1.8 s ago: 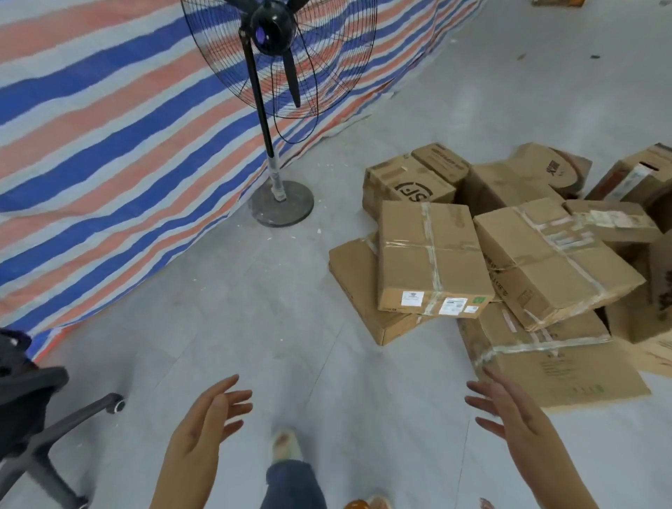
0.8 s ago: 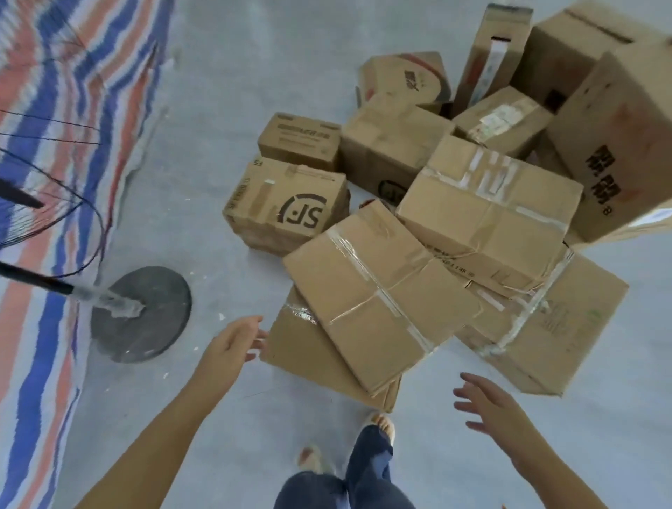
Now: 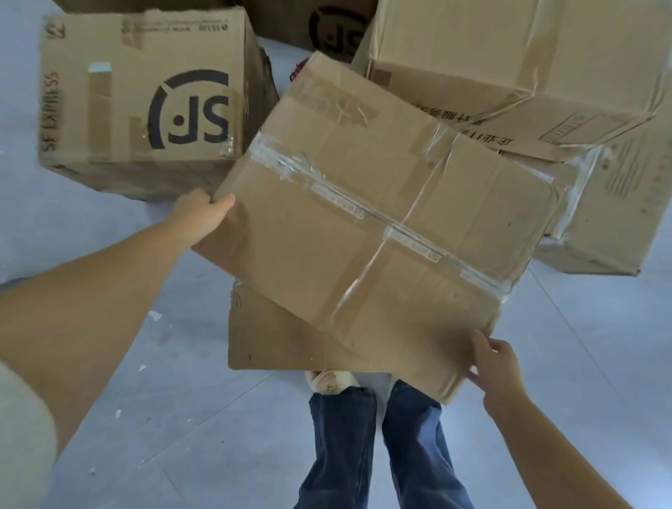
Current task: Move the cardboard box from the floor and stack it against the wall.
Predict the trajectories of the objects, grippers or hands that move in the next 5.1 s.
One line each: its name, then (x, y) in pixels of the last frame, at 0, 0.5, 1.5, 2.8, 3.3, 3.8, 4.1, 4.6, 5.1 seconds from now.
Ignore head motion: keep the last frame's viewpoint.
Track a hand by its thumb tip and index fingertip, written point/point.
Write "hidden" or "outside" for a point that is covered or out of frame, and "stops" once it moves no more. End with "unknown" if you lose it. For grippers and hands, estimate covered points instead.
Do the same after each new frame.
cardboard box with crossed clear tape: (383, 229) (353, 294) hidden outside outside outside outside outside outside
left hand: (231, 193)/(212, 207) (22, 356)/(4, 422) unknown
right hand: (477, 334)/(474, 353) (655, 255)/(658, 297) unknown

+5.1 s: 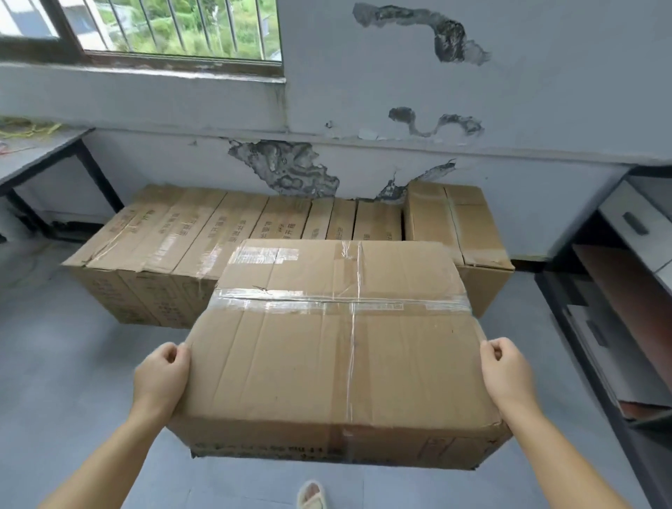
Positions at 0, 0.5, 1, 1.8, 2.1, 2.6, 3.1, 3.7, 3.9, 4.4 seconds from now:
cardboard box with crossed clear tape: (338, 348) (325, 276) (339, 240) (353, 247) (361, 239) (361, 239) (361, 239) hidden hidden hidden
left hand: (179, 345)/(174, 373) (221, 231)/(214, 251) (273, 179)/(272, 192) (296, 204)/(292, 211) (308, 188)/(304, 184) (315, 173)/(316, 176) (439, 272)/(445, 275) outside unknown
right hand: (487, 342)/(483, 361) (425, 235)/(422, 244) (416, 196)/(413, 201) (414, 218)/(418, 222) (407, 206)/(413, 199) (412, 212)/(428, 228) outside unknown

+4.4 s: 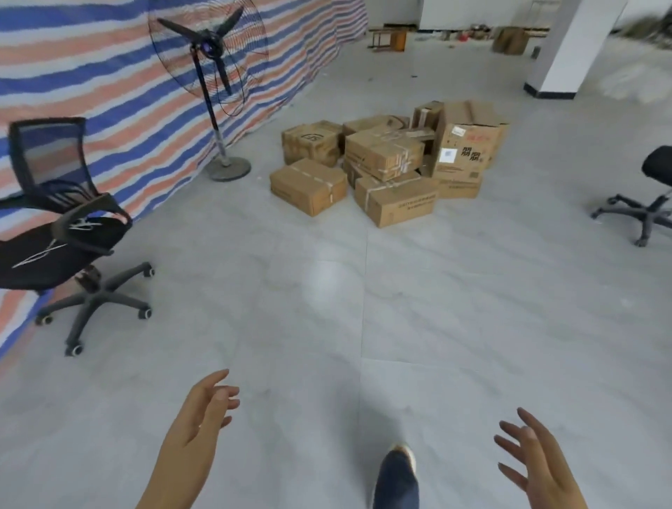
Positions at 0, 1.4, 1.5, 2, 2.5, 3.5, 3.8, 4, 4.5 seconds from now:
cardboard box with single tape strip: (309, 186) (309, 186) (309, 186) (309, 186) (309, 186) (312, 181) (303, 163) (300, 144) (290, 97)
left hand: (231, 383)/(233, 372) (288, 115)/(287, 119) (288, 109)/(285, 116) (283, 92)/(284, 96) (282, 95)/(283, 95) (281, 167)/(277, 171) (278, 147)/(276, 152) (267, 131)/(266, 137) (250, 89)/(253, 97)
right hand: (522, 407)/(508, 404) (373, 110)/(376, 133) (367, 106)/(372, 127) (356, 99)/(356, 98) (332, 112)/(334, 118) (323, 187)/(325, 192) (331, 163)/(328, 162) (329, 141)/(327, 143) (325, 88)/(326, 94)

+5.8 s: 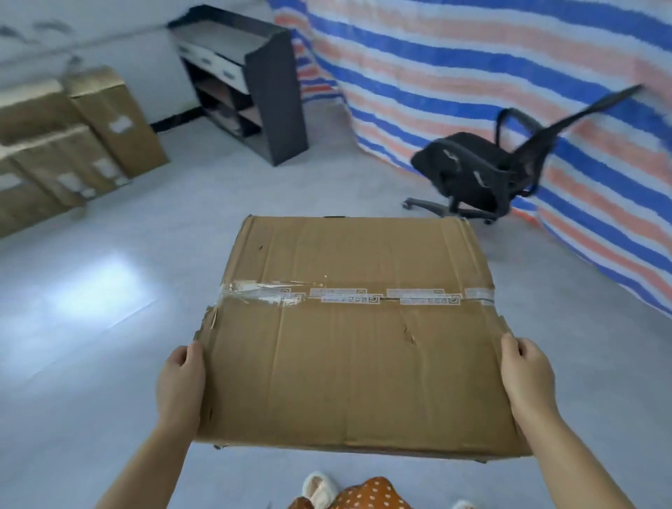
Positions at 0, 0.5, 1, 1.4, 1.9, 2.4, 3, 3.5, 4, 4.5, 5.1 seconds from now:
cardboard box with single tape strip: (357, 334) (144, 321) (59, 276) outside outside outside outside outside outside outside outside
left hand: (191, 346)/(205, 360) outside outside outside outside outside outside outside outside outside outside
right hand: (510, 335)/(510, 362) (275, 249)/(281, 263) (165, 209)/(167, 215) (86, 201)/(87, 205) (24, 180)/(23, 185) (29, 128)/(25, 130) (15, 94)/(9, 93) (31, 76)/(27, 75) (31, 37)/(28, 37) (24, 22)/(21, 24) (44, 46)/(47, 51)

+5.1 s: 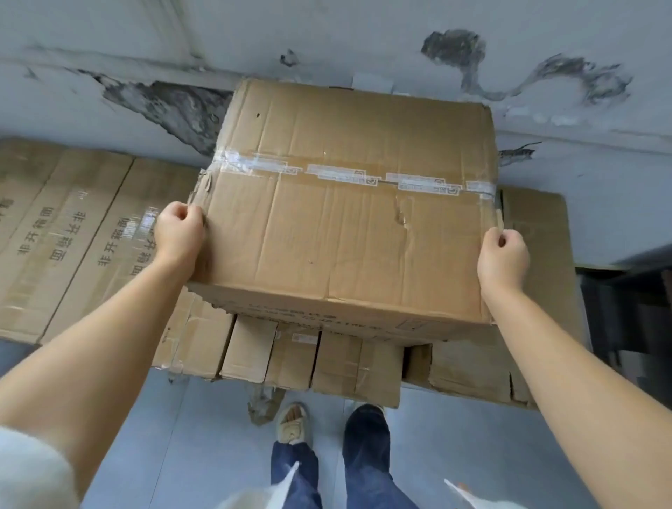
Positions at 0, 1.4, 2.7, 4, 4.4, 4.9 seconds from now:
cardboard box with single tape strip: (346, 210) (305, 382) hidden hidden hidden hidden
left hand: (196, 211)/(200, 220) outside unknown
right hand: (499, 229)/(489, 244) outside unknown

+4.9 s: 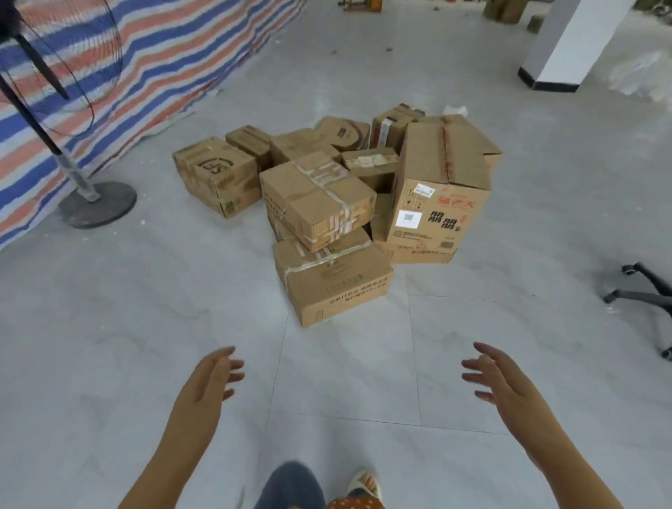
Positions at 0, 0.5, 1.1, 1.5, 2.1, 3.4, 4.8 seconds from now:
printed cardboard box with green recycling mark: (333, 276) (333, 276) (333, 276) (333, 267) (338, 273) (316, 252) outside
left hand: (221, 359)/(239, 349) (275, 231)/(280, 234) (309, 266)/(302, 271) (301, 293)/(293, 300) (293, 293)/(298, 302) (306, 326)/(330, 333) unknown
right hand: (483, 357)/(470, 343) (418, 221)/(413, 220) (384, 246)/(385, 251) (381, 260)/(387, 261) (388, 251)/(394, 257) (349, 164)/(363, 172) outside

